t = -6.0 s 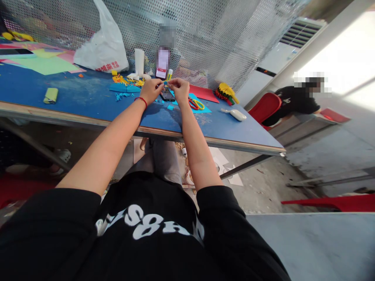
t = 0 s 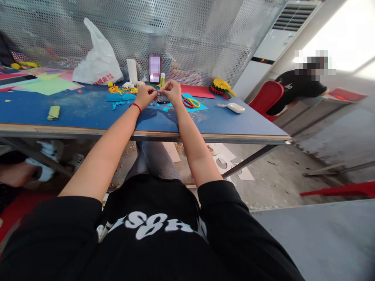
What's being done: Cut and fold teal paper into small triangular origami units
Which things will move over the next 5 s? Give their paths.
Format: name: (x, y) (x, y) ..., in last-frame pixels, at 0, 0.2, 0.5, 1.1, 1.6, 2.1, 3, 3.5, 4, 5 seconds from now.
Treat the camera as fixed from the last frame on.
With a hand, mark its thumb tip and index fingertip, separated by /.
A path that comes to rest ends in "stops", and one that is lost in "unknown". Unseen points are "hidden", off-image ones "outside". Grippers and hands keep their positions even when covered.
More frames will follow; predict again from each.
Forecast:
left hand: (157, 92)/(157, 96) (156, 91)/(157, 95) (157, 90)/(157, 93) (159, 87)/(158, 91) (137, 72)/(140, 80) (128, 75)/(125, 78) (156, 89)/(153, 89) (157, 101)/(154, 98) (158, 108)/(156, 104) (157, 107)/(154, 103)

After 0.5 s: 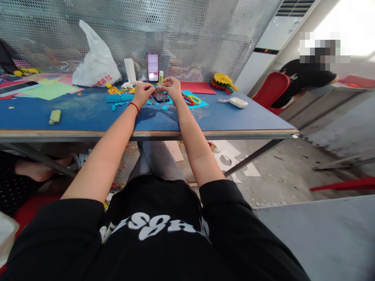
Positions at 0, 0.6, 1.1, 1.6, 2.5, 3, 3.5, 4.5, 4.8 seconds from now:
left hand: (155, 88)/(155, 92) (157, 85)/(156, 89) (134, 72)/(138, 80) (125, 75)/(123, 78) (154, 88)/(151, 88) (156, 100)/(153, 97) (158, 107)/(156, 103) (157, 106)/(153, 102) (157, 95)/(154, 94)
right hand: (155, 87)/(163, 83) (154, 87)/(163, 82) (160, 83)/(162, 84) (163, 77)/(162, 84) (156, 84)/(158, 88) (150, 99)/(152, 99) (152, 100)/(155, 100) (161, 96)/(165, 95) (152, 96)/(154, 97)

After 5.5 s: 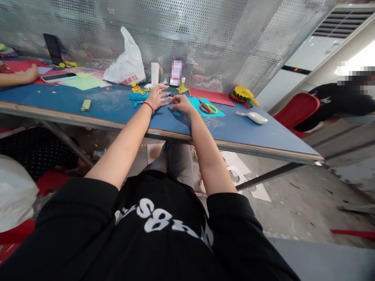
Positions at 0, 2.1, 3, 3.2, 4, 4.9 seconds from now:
small teal paper slip: (170, 105) (175, 97) stops
left hand: (164, 85)/(168, 88) (174, 91)/(172, 91) (177, 94)/(175, 96) stops
right hand: (167, 102)/(169, 102) (175, 94)/(177, 90) (171, 95)/(173, 95) (171, 95)/(172, 96) (173, 94)/(173, 95) (174, 93)/(175, 96)

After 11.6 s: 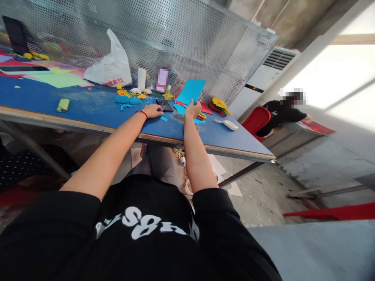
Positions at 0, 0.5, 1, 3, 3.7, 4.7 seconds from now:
large teal paper sheet: (191, 91) (157, 98) (164, 109) (189, 112) stops
left hand: (165, 112)/(163, 109) (155, 89)/(155, 90) (157, 94)/(158, 97) (157, 89)/(158, 95) (157, 91)/(159, 96) (163, 97)/(162, 98)
right hand: (186, 101)/(190, 102) (166, 101)/(167, 103) (168, 103)/(172, 101) (164, 112)/(168, 110) (161, 112)/(164, 107) (169, 91)/(170, 100)

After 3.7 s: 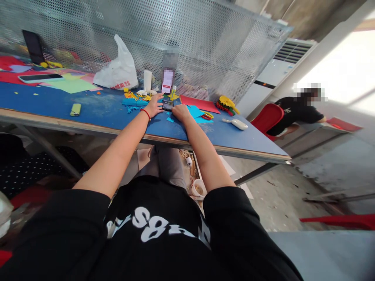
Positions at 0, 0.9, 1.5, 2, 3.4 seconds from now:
left hand: (163, 92)/(165, 97) (169, 97)/(168, 99) (168, 96)/(167, 99) unknown
right hand: (167, 112)/(169, 108) (175, 92)/(176, 100) (176, 99)/(176, 100) (164, 105)/(166, 107) (168, 100)/(171, 103)

